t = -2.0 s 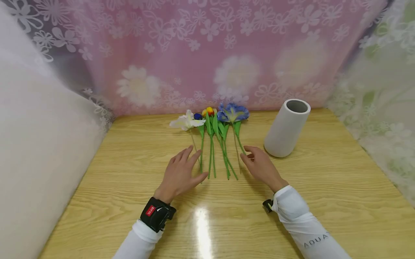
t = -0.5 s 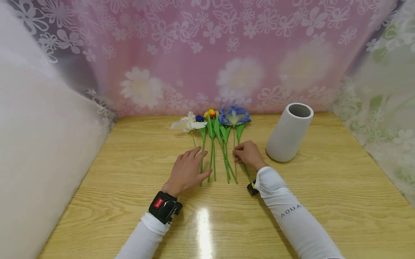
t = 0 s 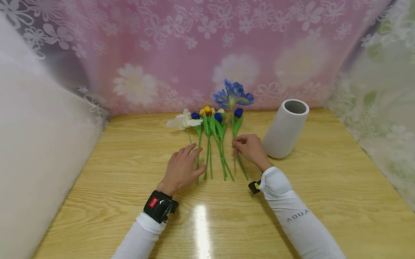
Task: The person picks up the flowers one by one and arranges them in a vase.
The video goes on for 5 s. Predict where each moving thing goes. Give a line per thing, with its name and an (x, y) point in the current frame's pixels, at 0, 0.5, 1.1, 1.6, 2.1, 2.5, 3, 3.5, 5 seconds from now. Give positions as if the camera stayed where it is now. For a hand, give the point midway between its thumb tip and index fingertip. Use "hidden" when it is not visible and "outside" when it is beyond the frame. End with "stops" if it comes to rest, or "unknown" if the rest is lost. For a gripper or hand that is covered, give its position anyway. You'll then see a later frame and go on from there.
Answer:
large blue iris: (233, 109) (243, 85) (273, 56) (331, 24) (372, 18) (349, 38) (334, 47) (297, 92) (297, 92)
left hand: (207, 157) (210, 154) (220, 144) (230, 139) (237, 137) (238, 140) (234, 143) (229, 146) (211, 151)
right hand: (235, 142) (243, 127) (260, 103) (288, 82) (313, 75) (311, 88) (311, 95) (309, 100) (244, 140)

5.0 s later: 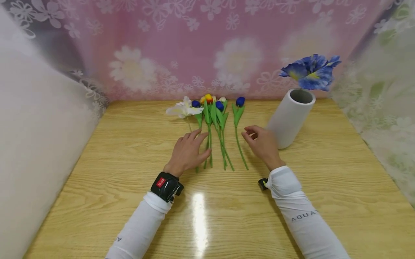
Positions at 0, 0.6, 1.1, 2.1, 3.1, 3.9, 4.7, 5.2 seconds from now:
blue tulip: (236, 128) (236, 128) (235, 128) (236, 119) (266, 65) (340, 40) (331, 45) (323, 82)
left hand: (212, 142) (208, 144) (208, 145) (209, 146) (215, 135) (223, 128) (223, 135) (220, 138)
right hand: (246, 132) (239, 144) (242, 147) (246, 139) (270, 108) (315, 76) (315, 89) (312, 94)

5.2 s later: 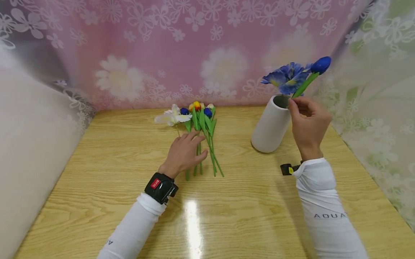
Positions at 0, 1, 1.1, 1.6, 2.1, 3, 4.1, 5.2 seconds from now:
blue tulip: (211, 137) (211, 137) (211, 137) (211, 137) (211, 137) (222, 116) (265, 61) (312, 53)
left hand: (209, 144) (195, 150) (194, 150) (189, 152) (187, 153) (192, 145) (203, 135) (214, 135)
right hand: (293, 100) (229, 135) (224, 137) (215, 146) (214, 146) (227, 129) (266, 82) (300, 78)

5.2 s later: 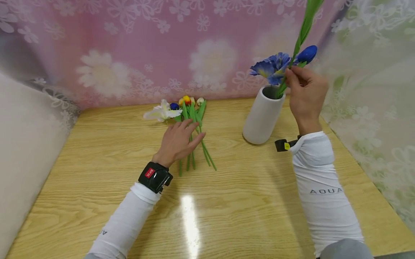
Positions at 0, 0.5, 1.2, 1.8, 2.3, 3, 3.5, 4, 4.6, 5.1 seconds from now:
blue tulip: (300, 43) (281, 69) (267, 88) stops
yellow and red tulip: (194, 119) (194, 119) (194, 119) (194, 119) (194, 119) (194, 119) (194, 124) (199, 126) (203, 115) (207, 102)
left hand: (205, 130) (202, 133) (192, 139) (185, 143) (178, 146) unknown
right hand: (288, 69) (285, 79) (257, 107) (218, 130) (207, 140) (205, 142) (205, 144) (209, 144) (214, 137) (217, 129)

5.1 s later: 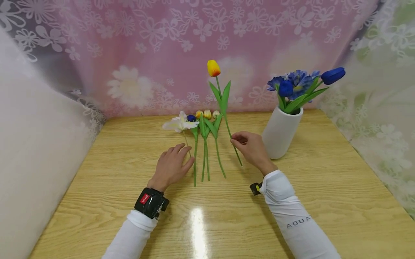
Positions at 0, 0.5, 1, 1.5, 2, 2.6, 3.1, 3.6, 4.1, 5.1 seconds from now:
yellow and red tulip: (224, 114) (240, 101) (265, 87) (297, 72) (332, 62) (367, 59) (351, 69) (328, 79) (307, 100) (307, 100)
left hand: (196, 153) (200, 152) (203, 149) (207, 147) (210, 145) (211, 145) (212, 147) (211, 150) (209, 152) (199, 155)
right hand: (233, 140) (243, 128) (258, 117) (278, 105) (301, 94) (323, 87) (315, 95) (303, 105) (289, 120) (225, 154)

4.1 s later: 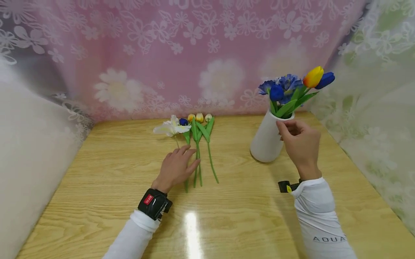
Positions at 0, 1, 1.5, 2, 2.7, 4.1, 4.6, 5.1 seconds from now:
cream white tulip: (208, 142) (208, 142) (208, 142) (208, 142) (208, 146) (209, 118) (227, 94) (249, 77)
left hand: (201, 156) (190, 160) (186, 161) (184, 161) (183, 162) (187, 162) (188, 160) (189, 159)
right hand: (281, 124) (217, 158) (213, 156) (211, 158) (215, 157) (225, 132) (244, 109) (264, 97)

